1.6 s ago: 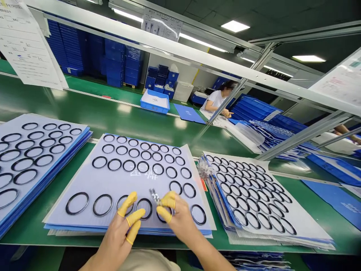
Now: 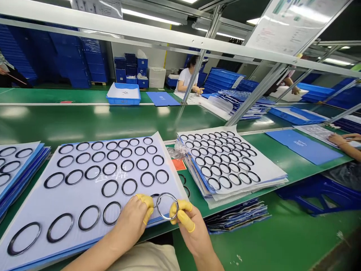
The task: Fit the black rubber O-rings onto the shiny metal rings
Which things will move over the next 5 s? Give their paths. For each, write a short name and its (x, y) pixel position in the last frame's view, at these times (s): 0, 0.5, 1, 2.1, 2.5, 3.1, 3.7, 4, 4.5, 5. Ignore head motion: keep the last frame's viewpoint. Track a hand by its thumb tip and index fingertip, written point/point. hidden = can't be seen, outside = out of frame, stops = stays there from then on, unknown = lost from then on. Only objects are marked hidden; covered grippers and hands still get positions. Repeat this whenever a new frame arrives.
shiny metal ring stack: (168, 206) (143, 230) (123, 241) (142, 226) (133, 221) (142, 222) (164, 203) (148, 213) (138, 216) (137, 218)
shiny metal ring: (136, 207) (136, 207) (136, 207) (136, 207) (136, 207) (136, 207) (136, 207) (131, 220) (127, 226) (129, 227)
shiny metal ring: (154, 201) (133, 230) (104, 256) (118, 231) (119, 234) (129, 225) hidden hidden hidden hidden
left hand: (150, 206)/(153, 209) (125, 229)/(129, 236) (98, 259)/(105, 264) (104, 231)/(111, 218) (109, 252)/(109, 222) (118, 237)/(117, 209) (127, 214)/(133, 219) (113, 206)/(117, 202) (106, 213)/(113, 207) (107, 222)/(112, 216)
right hand: (178, 211)/(174, 215) (155, 218)/(152, 225) (126, 216)/(126, 226) (139, 239)/(135, 240) (134, 229)/(132, 240) (142, 232)/(134, 242) (160, 206)/(155, 210) (141, 220)/(135, 224) (130, 226)/(126, 238) (134, 224)/(128, 237)

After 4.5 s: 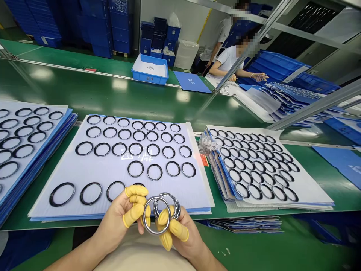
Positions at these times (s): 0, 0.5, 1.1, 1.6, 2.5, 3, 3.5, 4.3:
shiny metal ring stack: (168, 208) (167, 209) (170, 202) (155, 215) (156, 207) (145, 217) (149, 215) (151, 212)
shiny metal ring: (91, 193) (91, 193) (91, 193) (91, 193) (91, 193) (91, 193) (91, 193) (127, 217)
shiny metal ring: (116, 192) (116, 192) (116, 192) (116, 192) (125, 220) (133, 224) hidden hidden
shiny metal ring: (139, 191) (139, 191) (137, 205) (144, 222) hidden hidden hidden hidden
left hand: (144, 203)/(146, 195) (134, 203)/(138, 198) (126, 201)/(129, 203) (133, 206)/(138, 197) (124, 215)/(126, 215) (137, 208)/(143, 208) (98, 199)/(96, 191) (113, 212)/(118, 201)
right hand: (171, 224)/(160, 230) (174, 222)/(163, 230) (173, 211)/(164, 213) (159, 236)/(149, 238) (157, 219)/(150, 220) (142, 239)/(138, 239) (159, 225)/(146, 229) (148, 223)/(140, 223)

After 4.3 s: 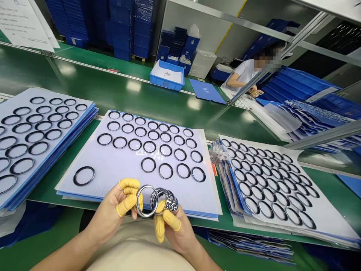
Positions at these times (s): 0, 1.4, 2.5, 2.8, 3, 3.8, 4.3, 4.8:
shiny metal ring stack: (165, 202) (158, 208) (160, 209) (160, 208) (160, 209) (162, 207) (167, 216) (168, 209)
shiny metal ring: (84, 176) (83, 176) (150, 212) (151, 211) (150, 214) (153, 210) (149, 210) (153, 206)
left hand: (137, 193)/(139, 187) (79, 184)/(84, 183) (143, 193)/(146, 188) (143, 196)/(147, 194) (141, 196)/(143, 199) (146, 196)/(148, 196) (147, 199)/(153, 190) (146, 202)/(154, 186)
right hand: (163, 211)/(154, 212) (163, 219)/(154, 216) (163, 229)/(146, 223) (164, 225)/(149, 220) (162, 228)/(149, 225) (163, 222)/(150, 218) (148, 228)/(141, 226) (155, 223)/(146, 227)

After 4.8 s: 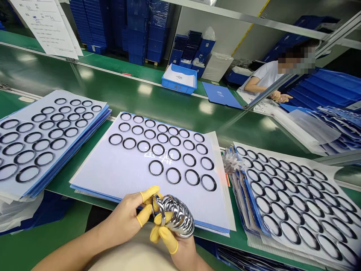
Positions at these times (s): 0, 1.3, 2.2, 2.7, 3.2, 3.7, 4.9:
shiny metal ring stack: (175, 216) (160, 229) (173, 236) (171, 228) (173, 226) (171, 228) (175, 215)
left hand: (153, 205)/(161, 190) (158, 213)/(165, 210) (163, 217)/(176, 215) (155, 240)/(158, 250) unknown
right hand: (161, 228)/(152, 231) (145, 260)/(150, 258) (151, 257)/(143, 252) unknown

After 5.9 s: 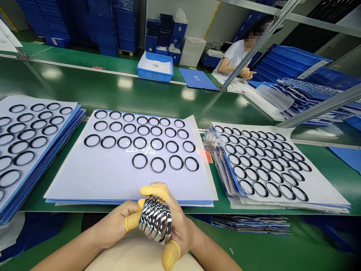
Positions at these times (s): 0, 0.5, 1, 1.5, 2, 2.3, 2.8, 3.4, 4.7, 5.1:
shiny metal ring stack: (155, 219) (154, 221) (150, 217) (149, 208) (148, 207) (149, 210) (150, 213) (149, 214) (148, 221) (150, 219)
left hand: (152, 215)/(154, 234) (154, 226)/(150, 238) (150, 220)/(149, 230) (147, 211)/(149, 222) (142, 210)/(145, 221) (141, 209)/(148, 218) (142, 210)/(149, 223) (144, 214)/(148, 226) (145, 219)/(145, 232) (141, 215)/(150, 229)
right hand: outside/(142, 193) outside/(149, 184) (147, 261)/(136, 198) (159, 232)/(141, 215) (159, 221)/(157, 188) (156, 211)/(156, 195) (152, 208)/(151, 201) (158, 222)/(152, 194) (160, 225)/(149, 199) (152, 208)/(149, 203)

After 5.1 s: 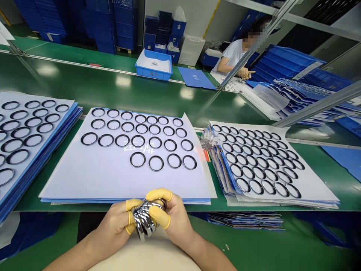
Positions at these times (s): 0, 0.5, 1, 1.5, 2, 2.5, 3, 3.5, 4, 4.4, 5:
shiny metal ring stack: (148, 217) (149, 216) (146, 222) (147, 216) (146, 215) (145, 213) (147, 212) (152, 212) (149, 218) (159, 219) (157, 222)
left hand: (139, 213)/(148, 226) (141, 214)/(149, 228) (145, 219)/(138, 235) (139, 216)/(147, 224) (138, 214)/(142, 226) (134, 208)/(145, 216) (140, 211)/(152, 209) (134, 219)/(130, 228) (122, 259)/(128, 255) (135, 263)/(147, 254) (154, 224)/(155, 238)
right hand: (150, 206)/(147, 201) (153, 204)/(148, 200) (164, 210)/(152, 197) (156, 208)/(148, 193) (161, 199)/(149, 195) (162, 226)/(155, 240) (140, 258)/(123, 252) (143, 238)/(132, 233) (134, 242)/(130, 229) outside/(128, 221) outside/(142, 194)

